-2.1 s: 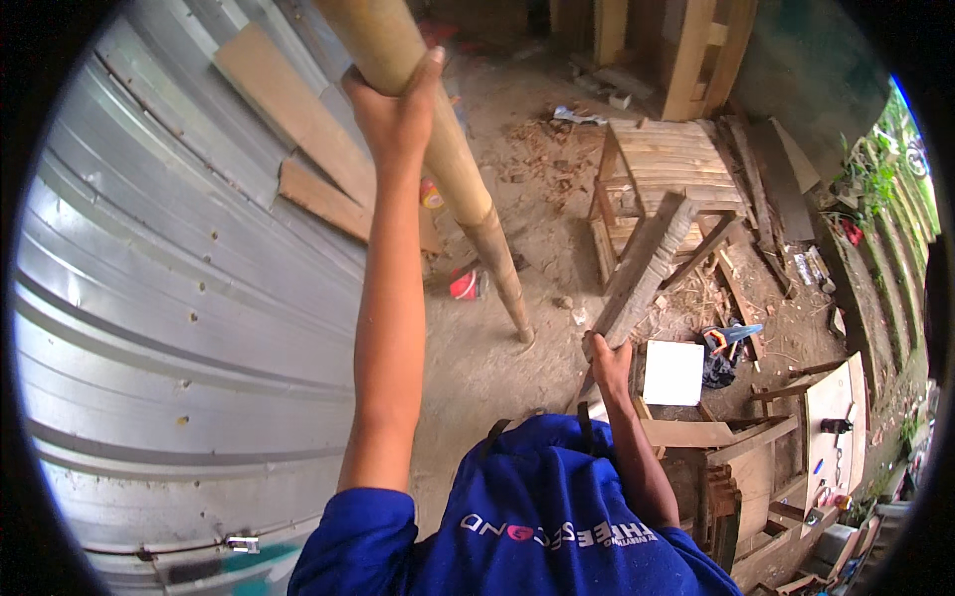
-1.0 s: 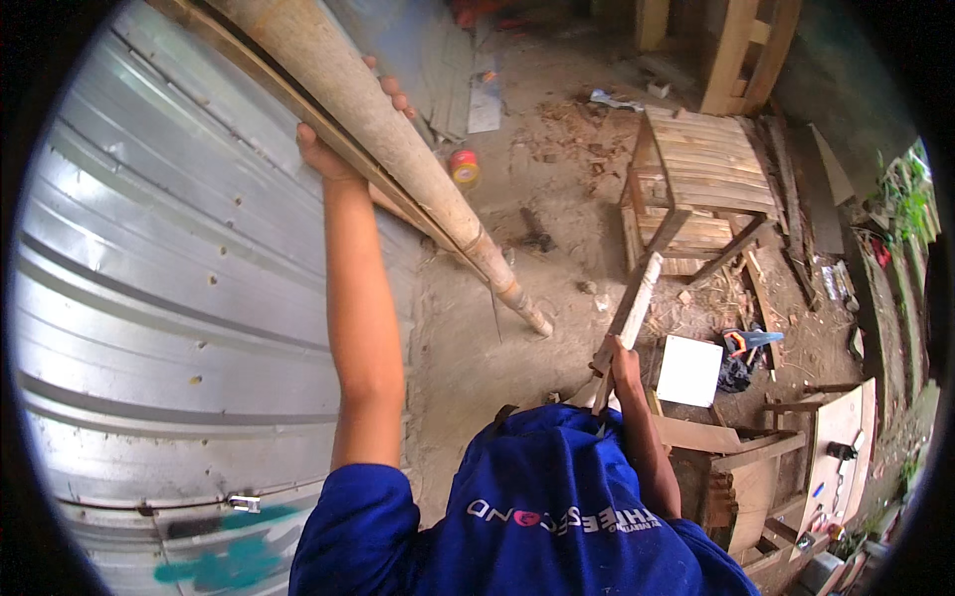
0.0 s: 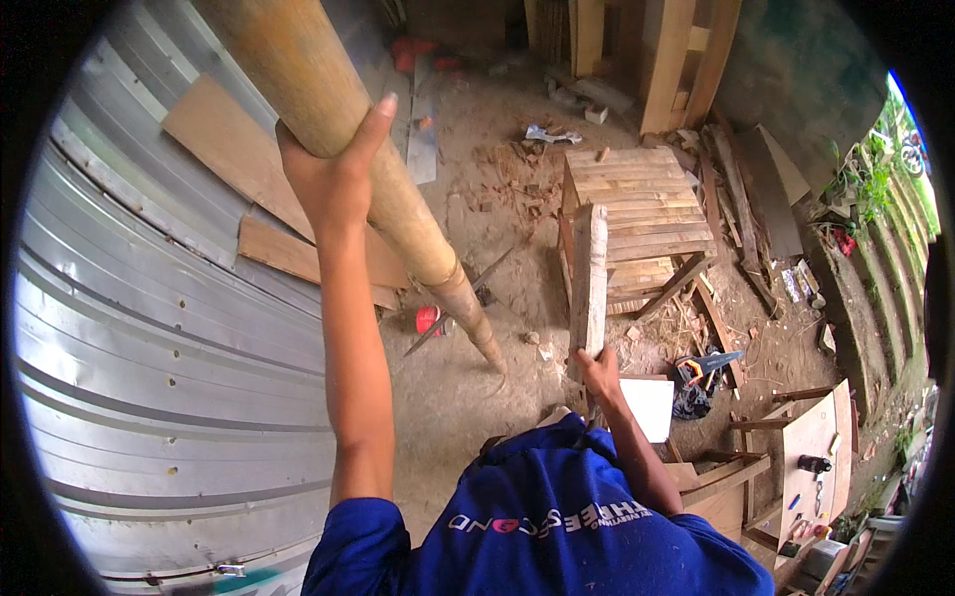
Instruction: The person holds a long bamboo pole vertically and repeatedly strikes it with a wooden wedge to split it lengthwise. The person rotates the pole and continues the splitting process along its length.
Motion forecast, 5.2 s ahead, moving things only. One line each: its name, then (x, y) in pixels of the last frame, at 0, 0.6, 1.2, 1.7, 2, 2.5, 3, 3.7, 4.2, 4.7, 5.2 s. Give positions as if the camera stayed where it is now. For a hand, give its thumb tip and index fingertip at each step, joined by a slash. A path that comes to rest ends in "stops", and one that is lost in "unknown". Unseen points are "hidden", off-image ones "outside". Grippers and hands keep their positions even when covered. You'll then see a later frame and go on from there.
long bamboo pole: (406, 223) (459, 221) (416, 221) (401, 209) (408, 219) (393, 238) (387, 242) (394, 214) (408, 215) (399, 228) (406, 234)
wooden block club: (588, 291) (688, 104) (671, 184) (596, 179) (561, 285) (646, 218) (606, 250) (551, 301) (541, 297) (513, 321) (541, 320)
machete: (463, 298) (493, 262) (435, 292) (441, 301) (461, 280) (434, 273) (427, 286) (442, 333) (459, 274) (413, 300) (418, 299)
left hand: (386, 105)/(328, 94) (432, 94)/(401, 80) (378, 142)/(369, 126) (328, 124)/(320, 129) (390, 99)/(337, 118) (380, 105)/(328, 119) (374, 120)/(325, 133) (358, 118)/(331, 123) (392, 106)/(331, 118) (384, 129)/(336, 127) (399, 136)/(345, 133)
right hand: (573, 347)/(576, 344) (627, 196)/(629, 166) (558, 264)/(569, 232) (578, 272)/(582, 256) (550, 359)/(553, 343) (508, 297)/(527, 264) (507, 318)/(521, 291) (544, 355)/(550, 343) (536, 358)/(546, 342) (516, 368)/(534, 344) (527, 360)/(542, 343)

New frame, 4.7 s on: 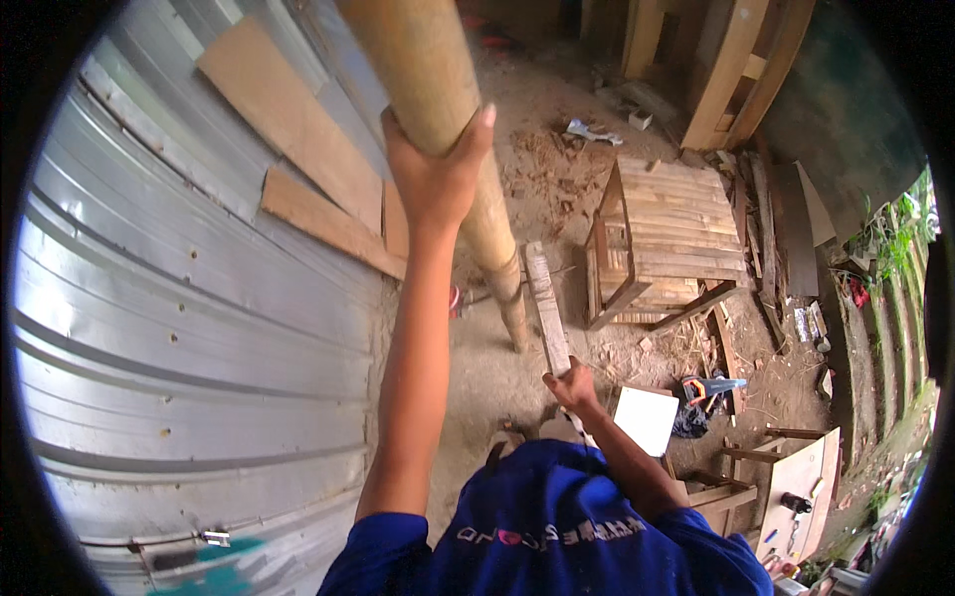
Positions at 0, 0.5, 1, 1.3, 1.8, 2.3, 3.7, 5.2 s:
long bamboo pole: (480, 216) (492, 226) (499, 214) (494, 205) (565, 181) (621, 214) (530, 272) (534, 263)
wooden block club: (549, 320) (576, 324) (571, 339) (652, 283) (644, 310) (650, 312) (585, 321) (617, 380)
machete: (485, 298) (494, 299) (551, 296) (543, 301) (551, 331) hidden hidden (496, 345)
left hand: (487, 103)/(422, 88) (507, 116)/(434, 97) (506, 122)/(446, 86) (459, 129)/(455, 93) (610, 53)/(553, 15) (679, 117)/(640, 90) (602, 166)/(520, 120) (566, 199)/(548, 149)
right hand: (545, 369)/(565, 347) (556, 362)/(572, 346) (556, 368)/(568, 361) (634, 322)/(633, 321) (636, 348)/(628, 351) (610, 366)/(623, 353) (583, 358)/(575, 371) (614, 399)/(586, 420)

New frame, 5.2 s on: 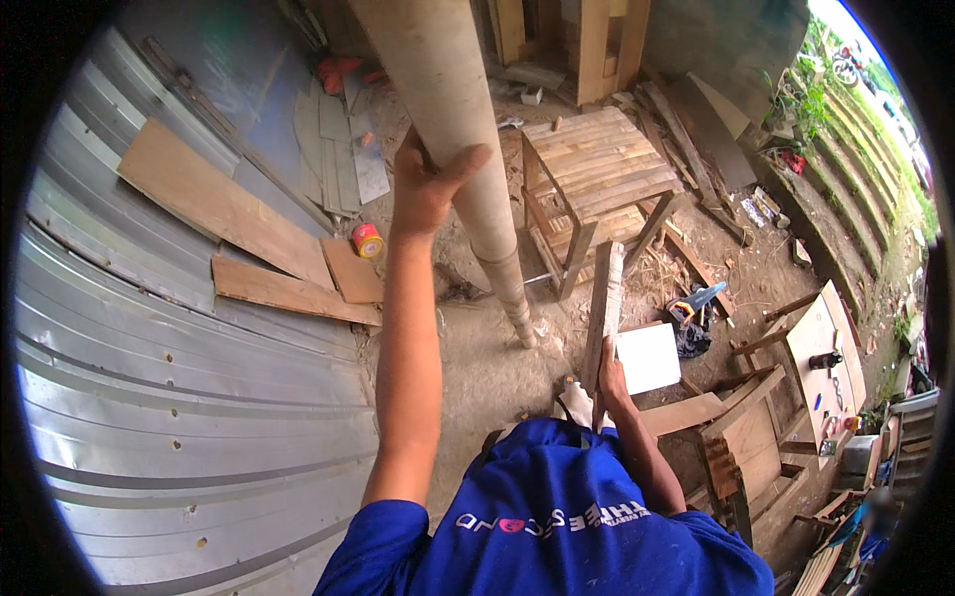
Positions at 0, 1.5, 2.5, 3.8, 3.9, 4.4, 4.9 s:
long bamboo pole: (480, 209) (503, 202) (498, 200) (464, 202) (463, 196) (451, 210) (455, 230)
wooden block club: (604, 316) (564, 280) (610, 278) (627, 323) (618, 326) (696, 277) (658, 290)
machete: (477, 295) (496, 289) (493, 275) hidden hidden hidden (517, 271)
left hand: (485, 140)/(457, 116) (516, 110)/(454, 93) (500, 110)/(437, 102) (449, 111)/(373, 120) (456, 114)/(392, 112) (431, 105)/(363, 120) (430, 126)/(373, 136)
right hand: (609, 333)/(594, 366) (570, 314)/(578, 325) (579, 320)/(582, 329) (608, 363)/(619, 368) (602, 363)/(612, 368) (673, 305)/(663, 294) (602, 306)/(609, 306)

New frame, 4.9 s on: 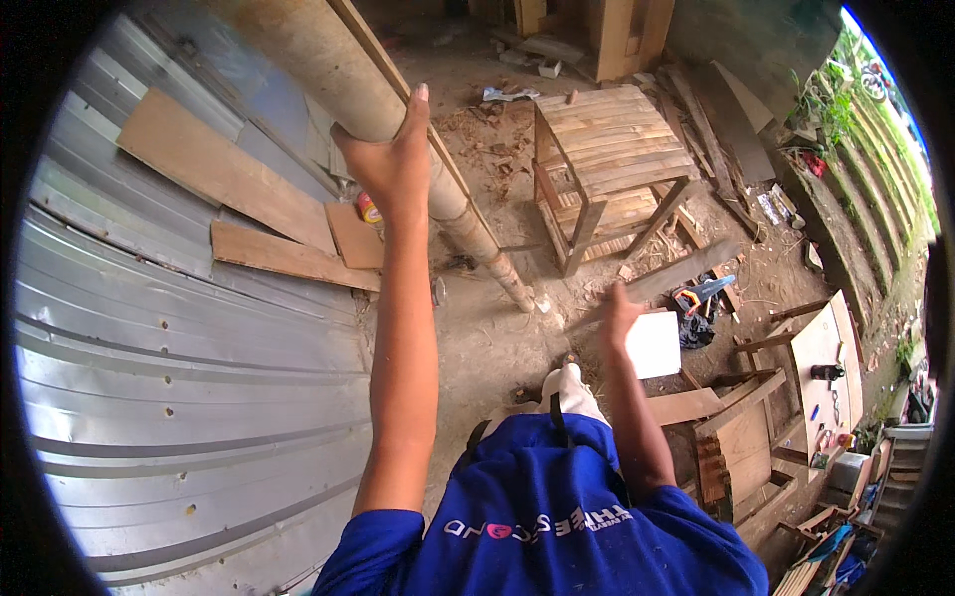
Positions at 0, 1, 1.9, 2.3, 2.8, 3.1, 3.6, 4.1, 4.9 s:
long bamboo pole: (448, 201) (440, 190) (399, 210) (400, 195) (404, 191) (408, 179) (393, 154) (416, 106) outside
wooden block club: (664, 279) (579, 259) (523, 262) (637, 246) (523, 249) (528, 257) (591, 273) (573, 300) (586, 305)
machete: (512, 249) (503, 239) (478, 250) (475, 235) (477, 233) (479, 233) hidden hidden hidden
left hand: (424, 90)/(365, 101) (414, 86)/(360, 104) (360, 110)/(310, 138) (364, 104)/(313, 128) (371, 104)/(319, 129) (389, 95)/(335, 112) (339, 123)/(350, 108) (404, 94)/(402, 90) outside
right hand: (604, 289)/(612, 290) (552, 285)/(577, 271) (518, 316)/(541, 290) (546, 266)/(570, 253) (514, 303)/(536, 284) (518, 304)/(536, 290) (571, 314)/(589, 314) (581, 327)/(592, 327) unknown

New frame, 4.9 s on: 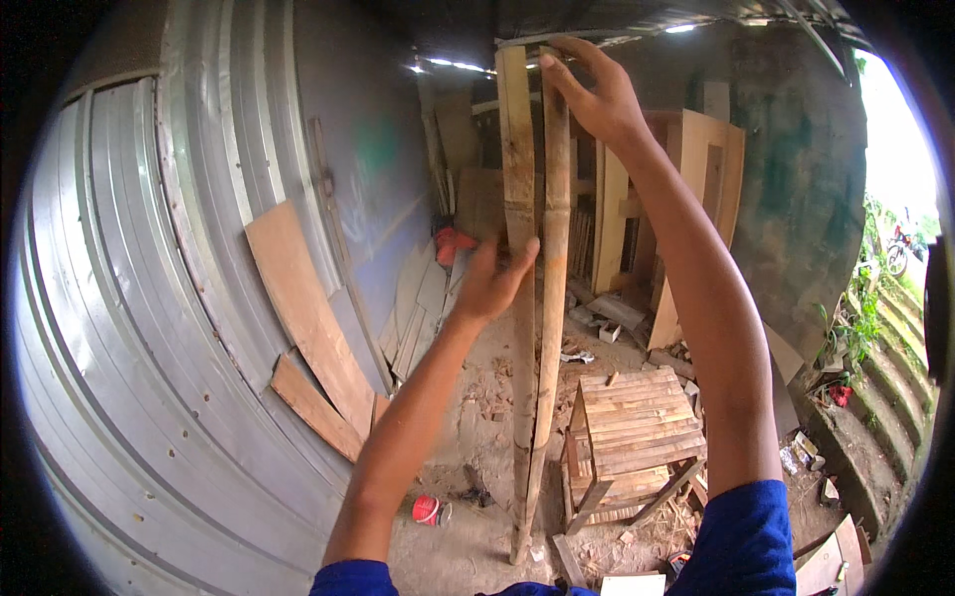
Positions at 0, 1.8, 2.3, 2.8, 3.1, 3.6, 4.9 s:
long bamboo pole: (537, 320) hidden (566, 349) (574, 351) (563, 336) (557, 339) (478, 371)

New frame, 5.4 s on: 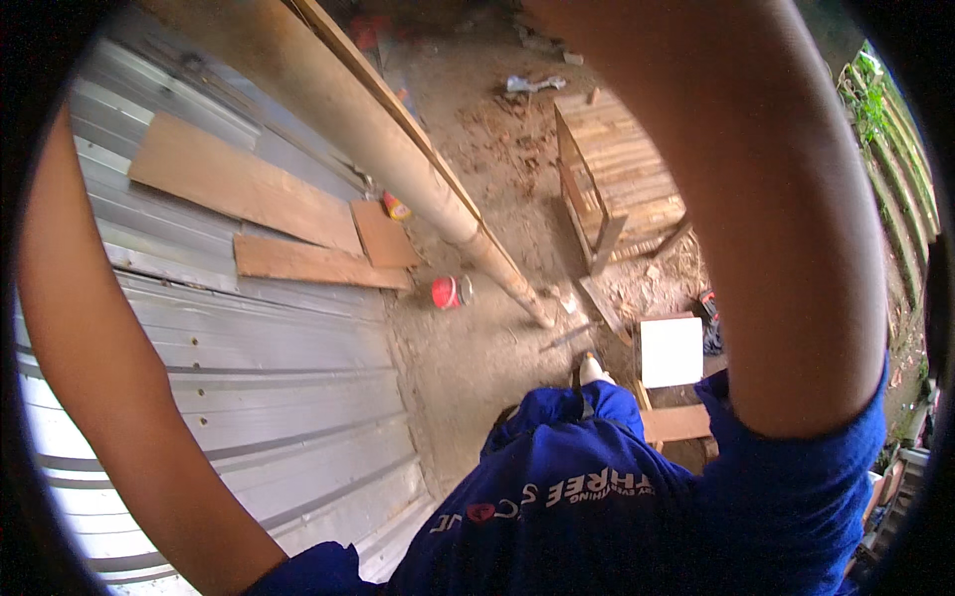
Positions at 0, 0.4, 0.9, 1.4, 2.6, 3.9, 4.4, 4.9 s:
long bamboo pole: (409, 160) (413, 190) (385, 181) (384, 162) (316, 56) hidden (290, 76) (370, 137)

